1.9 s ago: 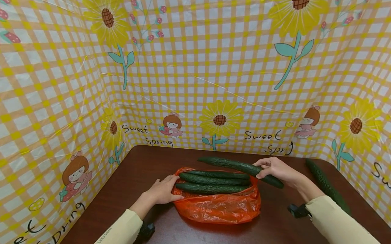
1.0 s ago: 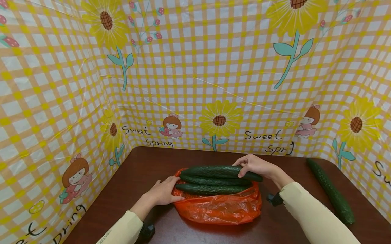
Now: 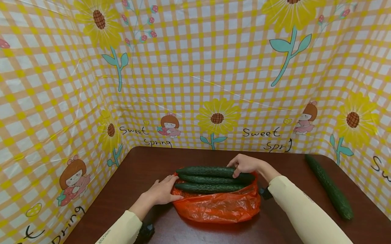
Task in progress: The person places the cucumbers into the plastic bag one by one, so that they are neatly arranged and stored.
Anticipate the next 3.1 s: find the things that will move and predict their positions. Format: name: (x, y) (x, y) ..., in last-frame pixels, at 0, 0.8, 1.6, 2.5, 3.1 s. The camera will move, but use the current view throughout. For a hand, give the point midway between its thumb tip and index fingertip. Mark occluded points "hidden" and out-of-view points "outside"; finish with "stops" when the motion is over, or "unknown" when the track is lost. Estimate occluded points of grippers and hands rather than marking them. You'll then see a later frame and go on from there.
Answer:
right hand: (239, 171) (237, 166) (262, 158) (288, 161) (303, 166)

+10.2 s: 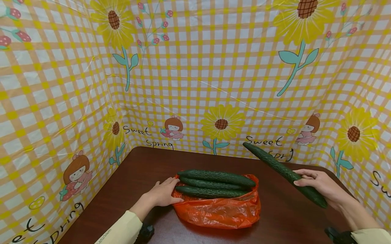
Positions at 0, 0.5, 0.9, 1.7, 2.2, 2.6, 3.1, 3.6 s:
long dark green cucumber: (285, 172) (273, 170) (262, 170) (241, 174) (229, 177) (222, 180) (216, 183) (214, 183)
right hand: (301, 175) (290, 172) (279, 172) (259, 175) (247, 176) (240, 180) (234, 183) (232, 183)

